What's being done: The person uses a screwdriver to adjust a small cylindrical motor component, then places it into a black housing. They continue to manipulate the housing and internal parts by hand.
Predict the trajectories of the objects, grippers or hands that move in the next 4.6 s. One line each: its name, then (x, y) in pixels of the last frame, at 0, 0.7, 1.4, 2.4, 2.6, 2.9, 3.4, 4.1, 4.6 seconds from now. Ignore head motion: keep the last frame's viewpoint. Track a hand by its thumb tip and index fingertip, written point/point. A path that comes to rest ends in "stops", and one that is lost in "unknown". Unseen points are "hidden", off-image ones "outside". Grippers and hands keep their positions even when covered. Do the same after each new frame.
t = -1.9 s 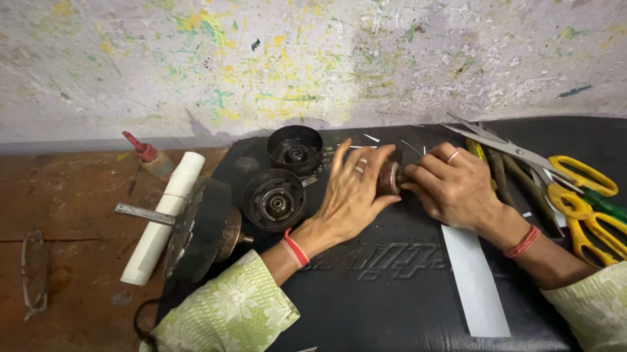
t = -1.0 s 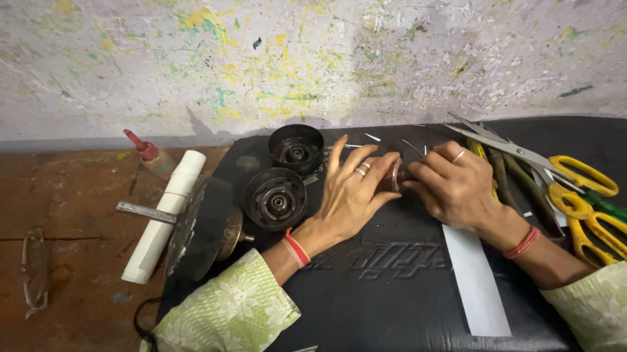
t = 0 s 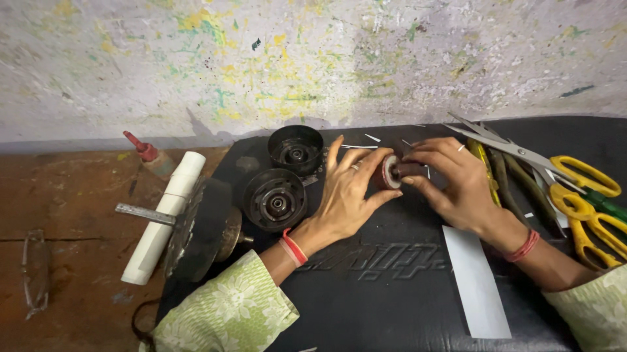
right hand: (410, 179)/(411, 157) (404, 184)/(409, 170) (411, 185)/(408, 170) (417, 182)/(408, 168) (404, 182)/(406, 168) (422, 178)/(410, 164) (419, 175)/(410, 165) (406, 183)/(409, 169) (408, 183)/(412, 170)

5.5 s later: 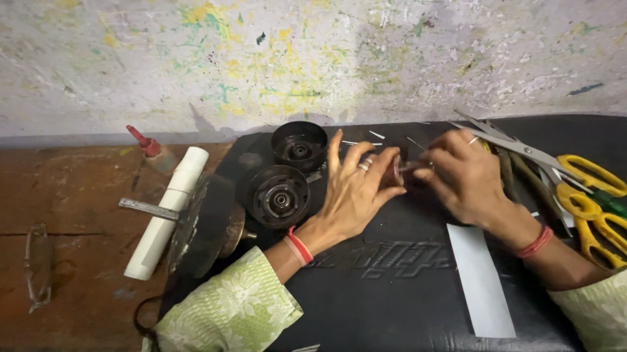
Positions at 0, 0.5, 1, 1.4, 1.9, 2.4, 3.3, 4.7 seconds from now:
small cylindrical motor rotor with shaft: (394, 171) (383, 159) (389, 174) stops
dark brown sandpaper strip: (419, 168) (442, 148) (461, 159) (458, 181) (451, 174) stops
small brown metal sleeve: hidden hidden (479, 221) (479, 221) (479, 221) (457, 203) (419, 172) (414, 171)
left hand: (402, 190)/(395, 147) (394, 177)/(380, 138) (399, 189)/(392, 154) (400, 193)/(388, 152) (397, 197)/(391, 154) (394, 197)/(392, 153) (395, 196)/(389, 157) (395, 194)/(388, 156)
right hand: (422, 174)/(426, 161) (447, 134)/(439, 131) (458, 140)/(448, 143) (445, 169)/(453, 159) (488, 235)/(474, 213) (452, 186)/(443, 177) (425, 174)/(420, 163) (420, 182)/(416, 169)

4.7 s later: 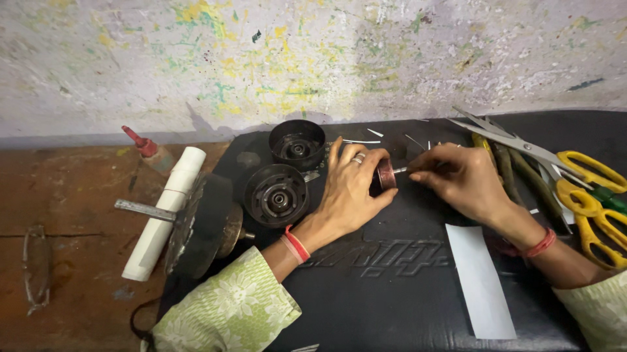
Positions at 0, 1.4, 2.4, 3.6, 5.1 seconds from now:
small cylindrical motor rotor with shaft: (386, 175) (386, 178) (384, 176) (384, 175) (375, 160)
small brown metal sleeve: (412, 168) (414, 171) (413, 171) (414, 170) (401, 149)
yellow-handled screwdriver: (488, 156) (488, 156) (488, 156) (488, 156) (483, 142)
left hand: (393, 192)/(386, 154) (394, 198)/(388, 164) (393, 197)/(381, 158) (396, 196)/(383, 156) (389, 176)/(368, 145)
right hand: (418, 180)/(415, 167) (421, 178)/(418, 171) (419, 179)/(418, 166) (486, 131)/(489, 122) (480, 125)/(478, 120)

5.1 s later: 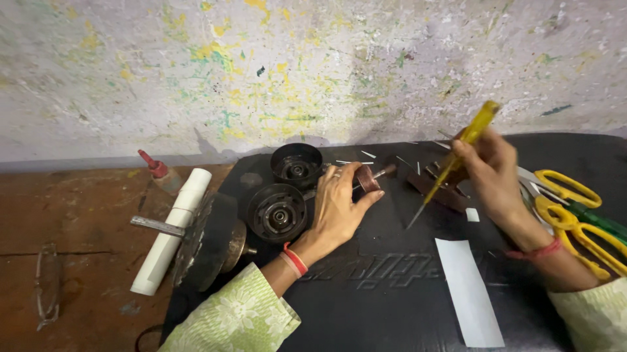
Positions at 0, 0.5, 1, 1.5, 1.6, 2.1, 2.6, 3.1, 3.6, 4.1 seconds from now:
small cylindrical motor rotor with shaft: (366, 180) (362, 177) (346, 161) (350, 164) stops
small brown metal sleeve: (390, 169) (385, 166) (355, 140) (360, 144) (361, 144) (361, 146) (364, 147) stops
yellow-handled screwdriver: (455, 162) (426, 142) (420, 159) (429, 151) (421, 156) (417, 162) (424, 155) (430, 151) (420, 160) (416, 165)
left hand: (380, 194)/(360, 166) (377, 190)/(356, 164) (352, 166)/(343, 151) (359, 171)/(347, 154) stops
right hand: (459, 147)/(458, 142) (428, 166)/(417, 165) (429, 168)/(426, 156) (442, 159)/(437, 144) (436, 165)/(431, 149) (430, 171)/(425, 155) (437, 163)/(433, 148) (441, 160)/(437, 143) (435, 167)/(429, 152) (430, 172)/(425, 158)

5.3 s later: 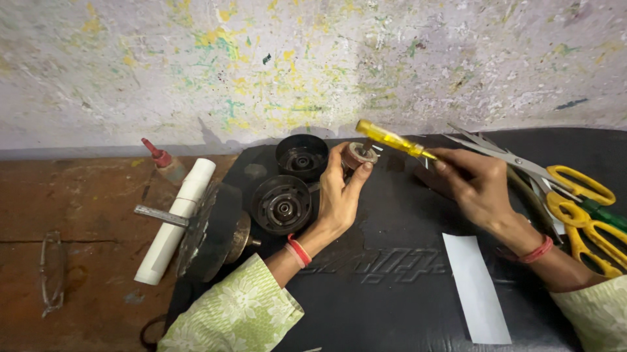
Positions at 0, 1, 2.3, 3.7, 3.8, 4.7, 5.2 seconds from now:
small cylindrical motor rotor with shaft: (360, 156) (362, 157) (361, 156) (362, 157) (363, 157) (363, 156) (381, 171)
small brown metal sleeve: (368, 144) (371, 144) (369, 146) (371, 147) (372, 146) (370, 149) (396, 163)
yellow-handled screwdriver: (431, 156) (438, 151) (432, 156) (430, 158) (432, 154) (427, 160) (463, 122)
left hand: (371, 162)/(358, 146) (371, 162)/(357, 144) (373, 162)/(360, 146) (373, 163)/(360, 145) (373, 163)/(360, 146) (375, 163)/(362, 146) (391, 186)/(373, 154)
right hand: (440, 163)/(435, 149) (446, 156)/(440, 143) (443, 163)/(435, 148) (440, 165)/(434, 151) (441, 163)/(435, 148) (438, 169)/(432, 155) (466, 141)/(455, 138)

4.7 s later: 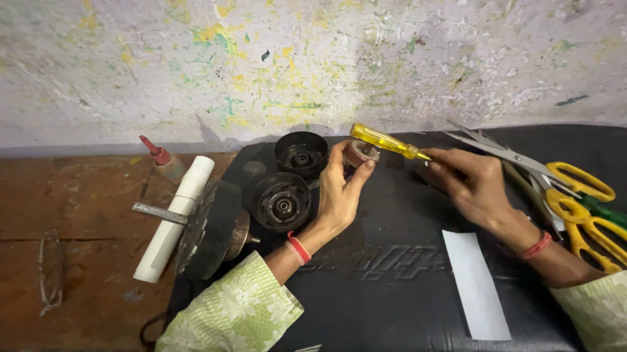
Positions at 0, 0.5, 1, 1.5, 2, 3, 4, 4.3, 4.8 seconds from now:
small cylindrical motor rotor with shaft: (362, 154) (379, 168) (381, 169) (380, 168) (377, 167) (380, 170) (360, 156) stops
small brown metal sleeve: (368, 147) (395, 160) (396, 163) (395, 161) (392, 160) (394, 163) (366, 148) (367, 150) hidden
yellow-handled screwdriver: (426, 157) (462, 119) (493, 125) (494, 137) (488, 139) (489, 138) (425, 156) stops
left hand: (373, 160)/(361, 143) (390, 183)/(372, 152) (392, 185)/(373, 152) (390, 183)/(377, 151) (388, 181)/(372, 151) (391, 186)/(375, 152) (374, 163)/(355, 144) stops
right hand: (437, 166)/(431, 152) (465, 138)/(454, 135) (464, 137)/(464, 132) (459, 144)/(464, 137) (455, 146)/(459, 141) (454, 149)/(458, 142) (436, 167)/(428, 149) (430, 169)/(425, 155) (429, 172)/(424, 155)

